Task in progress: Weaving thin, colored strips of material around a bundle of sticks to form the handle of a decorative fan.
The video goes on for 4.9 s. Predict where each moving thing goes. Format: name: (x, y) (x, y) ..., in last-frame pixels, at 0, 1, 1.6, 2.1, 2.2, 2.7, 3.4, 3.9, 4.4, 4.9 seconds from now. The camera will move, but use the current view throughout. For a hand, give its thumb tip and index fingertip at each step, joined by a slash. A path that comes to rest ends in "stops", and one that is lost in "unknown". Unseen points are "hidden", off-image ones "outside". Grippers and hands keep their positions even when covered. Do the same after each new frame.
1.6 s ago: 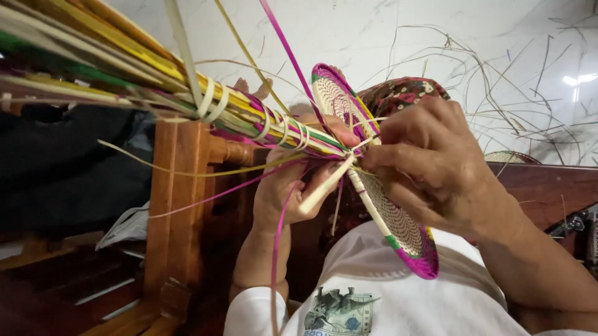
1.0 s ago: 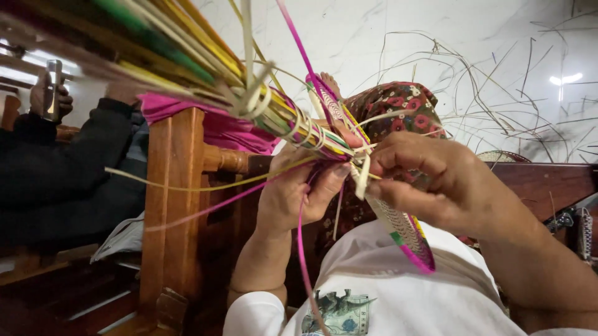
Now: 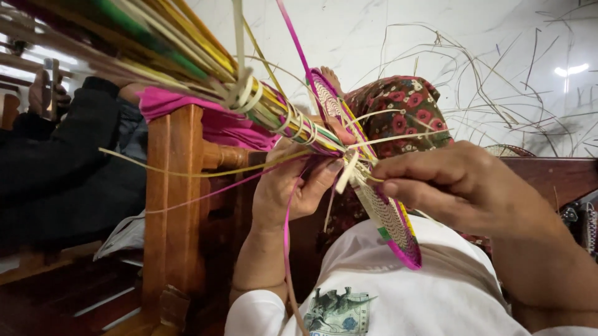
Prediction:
woven fan with bundled strip handle: (348, 154) (336, 139) (341, 138) (341, 132) (339, 132) (337, 130) (341, 132) (325, 133) (310, 105) (301, 100)
left hand: (341, 159)/(348, 148) (327, 145)/(334, 129) (330, 146)/(344, 130) (328, 142)/(336, 124) (329, 141)/(336, 129) (331, 138)/(340, 125) (334, 135)/(343, 125) (314, 133)/(322, 120) (311, 139)/(294, 160) (325, 147)/(313, 148)
right hand: (387, 190)/(372, 189) (350, 173)/(343, 150) (353, 155)/(349, 142) (353, 151)/(350, 140) (352, 150)/(346, 136) (347, 147)/(341, 136) (357, 148)/(350, 138) (349, 164)/(348, 158) (314, 112)/(343, 135) (304, 139)/(323, 137)

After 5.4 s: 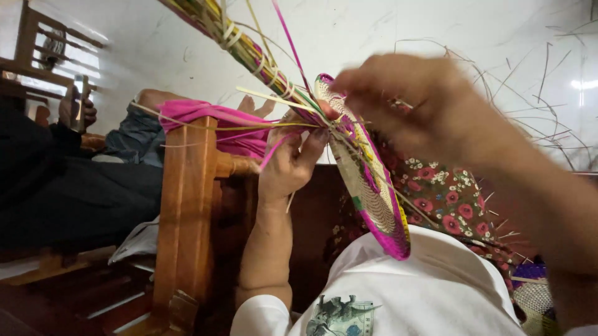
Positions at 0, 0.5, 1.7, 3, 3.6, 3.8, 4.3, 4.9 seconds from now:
woven fan with bundled strip handle: (332, 126) (330, 133) (329, 137) (301, 174) (303, 171) (301, 168) (303, 163) (301, 172)
left hand: (324, 133)/(320, 114) (325, 144)/(325, 127) (321, 140)/(330, 129) (293, 178)/(304, 161) (290, 175)/(295, 165) (296, 176)/(301, 157) (301, 170)/(301, 148) (290, 179)/(298, 163)
right hand: (351, 102)/(336, 91) (323, 114)/(323, 115) (344, 163)/(335, 158) (319, 187)/(323, 174) (320, 181)/(326, 175) (321, 161)/(314, 147) (311, 158)/(305, 141) (316, 153)/(312, 149)

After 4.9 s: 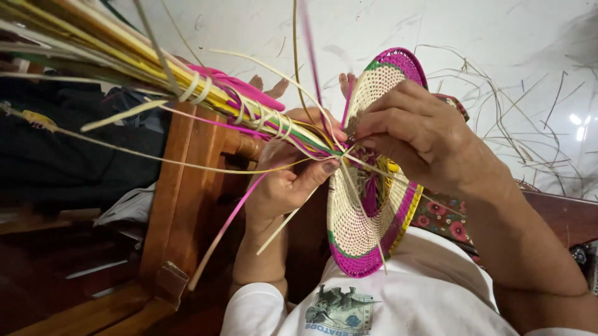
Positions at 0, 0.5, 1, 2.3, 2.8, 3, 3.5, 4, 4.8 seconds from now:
woven fan with bundled strip handle: (343, 155) (347, 162) (353, 159) (345, 150) (330, 144) (334, 150) (334, 145) (337, 143) (334, 148)
left hand: (334, 160)/(340, 146) (342, 165)/(345, 151) (348, 166)/(350, 143) (342, 160)/(346, 144) (340, 150)/(339, 135) (349, 158)/(339, 147) (342, 152)/(341, 139) (339, 150)/(342, 128) (329, 153)/(338, 136)
right hand: (363, 138)/(358, 132) (365, 148)/(372, 142) (349, 117)/(359, 116) (370, 181)/(367, 178) (345, 148)/(318, 135) (358, 140)/(332, 145) (333, 168)/(330, 157) (342, 171)/(341, 170) (359, 189)/(351, 192)

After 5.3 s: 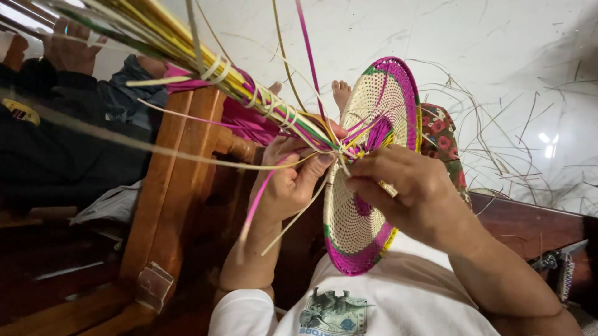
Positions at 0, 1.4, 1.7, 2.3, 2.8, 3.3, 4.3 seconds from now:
woven fan with bundled strip handle: (338, 149) (358, 158) (358, 150) (349, 131) (370, 137) (365, 122) (350, 124)
left hand: (332, 153)/(344, 147) (349, 163)/(363, 146) (348, 157)/(363, 142) (342, 143)/(342, 162) (363, 154)/(369, 136) (360, 146)/(356, 145) (349, 145)/(354, 131)
right hand: (349, 186)/(352, 179) (366, 156)/(371, 159) (364, 144)/(380, 156) (398, 112)/(414, 158) (386, 161)/(359, 164) (385, 175)/(342, 151) (338, 138)/(352, 134)

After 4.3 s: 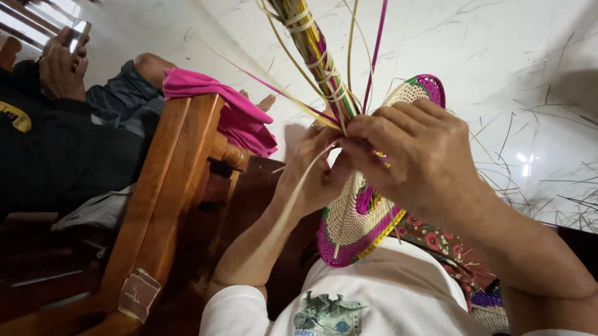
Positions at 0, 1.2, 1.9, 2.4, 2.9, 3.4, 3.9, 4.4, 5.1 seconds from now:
woven fan with bundled strip handle: (348, 129) (341, 140) (359, 142) (357, 128) (358, 133) (368, 136) (376, 151) (370, 143) (364, 133)
left hand: (346, 149)/(350, 136) (335, 136)/(343, 132) (357, 144)/(369, 134) (342, 174)/(354, 139) (349, 138)/(359, 108) (358, 141)/(365, 131) (370, 155)/(378, 132) (362, 148)/(372, 149) (336, 149)/(344, 131)
right hand: (337, 140)/(350, 136) (350, 211)/(354, 209) (372, 164)/(362, 162) (349, 130)/(360, 133) (417, 128)/(410, 114) (384, 146)/(388, 127) (429, 115)/(434, 116) (408, 106)/(413, 85) (375, 138)/(383, 140)

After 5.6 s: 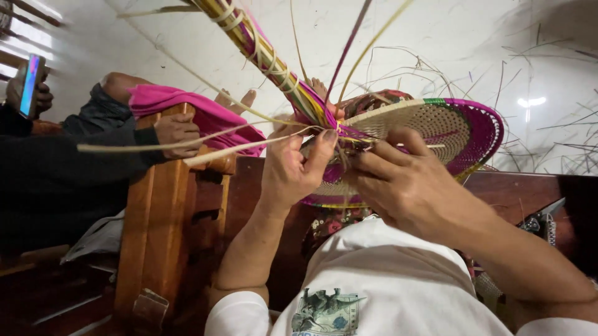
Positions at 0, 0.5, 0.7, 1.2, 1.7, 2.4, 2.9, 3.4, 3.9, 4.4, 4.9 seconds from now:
woven fan with bundled strip handle: (335, 131) (344, 136) (349, 136) (350, 128) (343, 127) (340, 128) (343, 131) (340, 123) (346, 129) (345, 129) (338, 134)
left hand: (332, 134)/(338, 113) (341, 137)/(347, 118) (343, 142)/(347, 119) (331, 131)/(346, 111) (340, 135)/(349, 127) (330, 129)/(344, 115) (337, 137)/(351, 119) (333, 130)/(347, 109) (338, 135)/(353, 114) (336, 129)/(352, 115) (326, 143)/(336, 124)
right hand: (360, 180)/(349, 173) (361, 150)/(373, 143) (369, 164)/(370, 158) (348, 199)/(325, 171) (352, 130)/(346, 101) (352, 182)/(352, 176) (349, 143)/(364, 121) (374, 147)/(352, 112) (369, 138)/(365, 119) (358, 134)/(357, 122) (361, 145)/(360, 149)

